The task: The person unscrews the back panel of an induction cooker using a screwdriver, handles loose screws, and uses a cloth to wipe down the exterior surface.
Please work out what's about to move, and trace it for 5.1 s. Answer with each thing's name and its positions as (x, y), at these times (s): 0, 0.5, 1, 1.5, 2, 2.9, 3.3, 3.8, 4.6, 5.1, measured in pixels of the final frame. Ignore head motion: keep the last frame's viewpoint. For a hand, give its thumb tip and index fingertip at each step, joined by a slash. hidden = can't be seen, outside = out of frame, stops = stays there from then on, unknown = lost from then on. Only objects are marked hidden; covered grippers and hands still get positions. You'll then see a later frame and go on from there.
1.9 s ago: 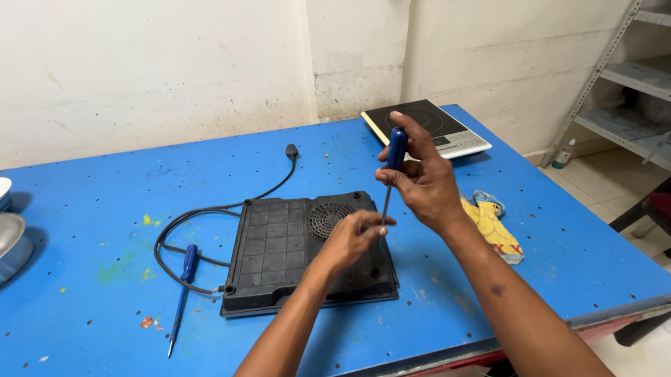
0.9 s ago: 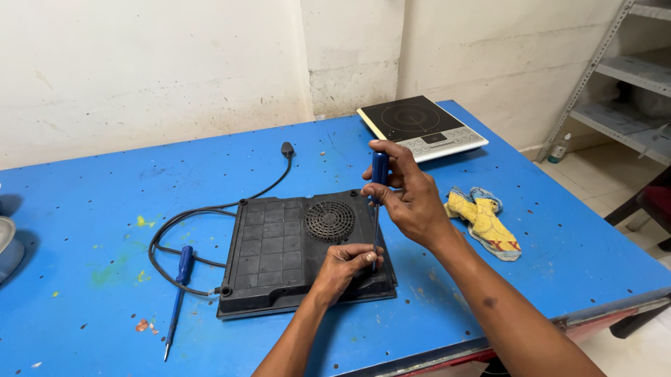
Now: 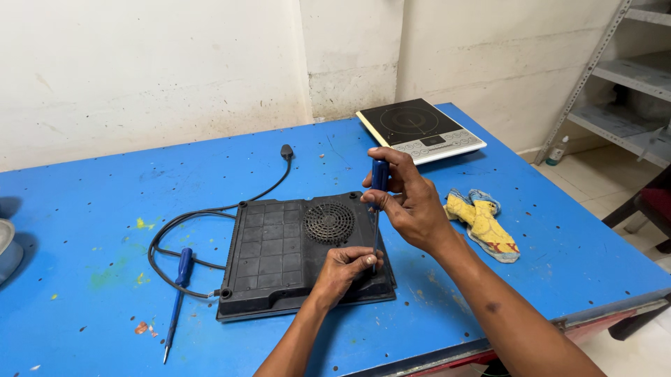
blue-handled screwdriver: (377, 207) (377, 206) (382, 207) (389, 214) (391, 215) (395, 211) (400, 219) (408, 226) (392, 220) (394, 222)
black induction cooker with cord: (304, 253) (304, 253) (304, 253) (311, 252) (305, 252) (267, 209) (274, 211) stops
left hand: (374, 259)/(379, 255) (374, 258)/(380, 255) (376, 262)/(383, 258) (258, 240)/(231, 231) (256, 232)/(224, 257) (206, 211)/(199, 231) stops
right hand: (365, 196)/(372, 155) (370, 197)/(375, 151) (377, 186)/(378, 150) (366, 208)/(383, 156) (392, 197)/(396, 160) (404, 212)/(418, 189) (406, 223)/(421, 202) (412, 233)/(429, 215) (394, 230)/(400, 202) (401, 229)/(405, 200)

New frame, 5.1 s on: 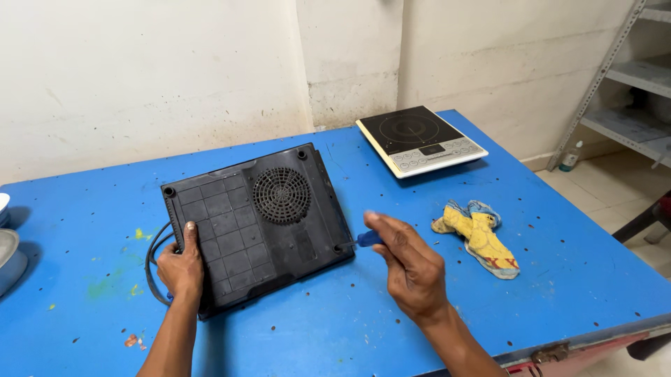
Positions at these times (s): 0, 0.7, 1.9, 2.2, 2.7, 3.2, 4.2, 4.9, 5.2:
blue-handled screwdriver: (364, 240) (368, 235) (342, 198) (349, 191) (346, 191) (356, 194) (347, 194) stops
black induction cooker with cord: (259, 226) (262, 228) (279, 257) stops
left hand: (195, 224)/(185, 244) (197, 224)/(182, 247) (303, 228)/(306, 212) (348, 243)/(351, 237) (347, 241)/(354, 239) (349, 243)/(356, 240) stops
right hand: (372, 247)/(374, 217) (378, 241)/(378, 211) (327, 183)/(329, 148) (336, 158)/(331, 129) (330, 158)/(323, 134) (344, 167)/(340, 142) (331, 166)/(328, 142) (334, 170)/(328, 151) (341, 162)/(338, 150)

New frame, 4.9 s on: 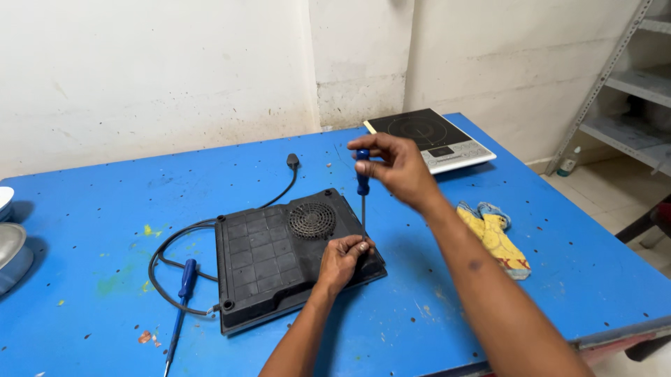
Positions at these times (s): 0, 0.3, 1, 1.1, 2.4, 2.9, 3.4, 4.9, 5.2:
left hand: (365, 243)/(371, 244) (366, 244)/(374, 242) (368, 243)/(376, 241) (368, 245)/(374, 243) (366, 246)/(374, 241) (368, 245)/(374, 242) (368, 247)/(374, 241) (363, 247)/(363, 234) (231, 251)/(209, 240)
right hand: (357, 169)/(352, 150) (365, 161)/(362, 149) (367, 166)/(371, 152) (366, 166)/(374, 154) (363, 170)/(356, 152) (363, 174)/(356, 152) (360, 174)/(374, 151) (364, 170)/(360, 145) (371, 170)/(371, 138)

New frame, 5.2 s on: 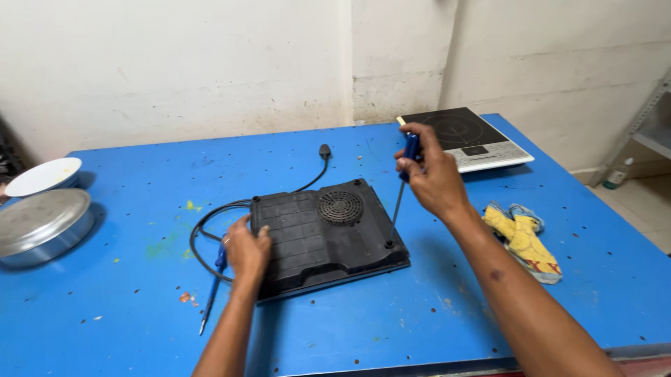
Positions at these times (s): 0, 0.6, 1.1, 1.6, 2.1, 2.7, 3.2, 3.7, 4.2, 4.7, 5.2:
blue-handled screwdriver: (405, 178) (417, 176) (405, 176) (356, 231) (333, 252) (336, 250) (336, 252) (338, 253) (343, 247) (362, 195) (357, 219)
black induction cooker with cord: (325, 237) (337, 239) (358, 240) stops
left hand: (265, 228)/(246, 216) (289, 242)/(268, 257) (330, 254)/(317, 278) (338, 209)/(350, 216) (336, 223)/(345, 231) (336, 226)/(346, 231) (338, 225)/(348, 234) (339, 225)/(349, 235) (338, 219)/(349, 229) (349, 257)/(357, 244) (358, 277)/(364, 268)
right hand: (401, 159)/(404, 128) (418, 158)/(428, 126) (399, 170)/(414, 144) (363, 247)/(375, 233) (477, 233)/(479, 229) (391, 264)/(387, 260) (366, 296)/(355, 292) (364, 294)/(351, 287) (353, 273)/(335, 260) (356, 171)/(365, 130) (343, 201)/(343, 162)

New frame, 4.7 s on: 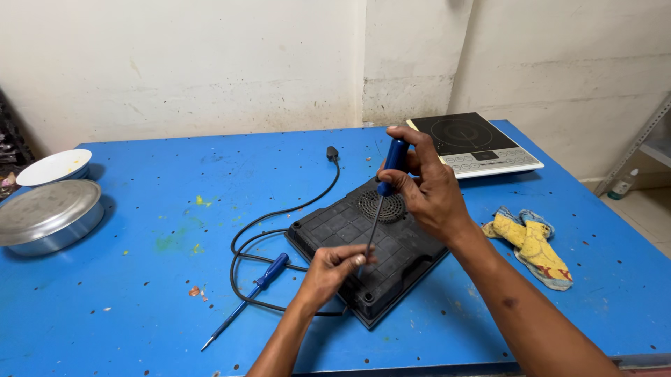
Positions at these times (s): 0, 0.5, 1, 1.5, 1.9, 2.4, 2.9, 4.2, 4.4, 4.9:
blue-handled screwdriver: (382, 197) (375, 221) (378, 220) (380, 230) (392, 233) (402, 231) (386, 249) (394, 266) stops
black induction cooker with cord: (374, 244) (374, 244) (374, 244) (368, 242) (370, 242) (370, 229) (388, 205) stops
left hand: (364, 258)/(371, 245) (372, 279)/(377, 270) (372, 278)/(377, 273) (322, 260)/(302, 267) (343, 248)/(335, 266) (341, 237)/(337, 240) (348, 225)/(336, 206) (347, 226)/(333, 211) stops
right hand: (380, 173)/(391, 131) (366, 202)/(367, 163) (368, 203)/(372, 161) (371, 217)/(380, 172) (387, 220)/(401, 175) (400, 234)/(420, 194) (380, 261)/(401, 229) (393, 281)/(419, 255) stops

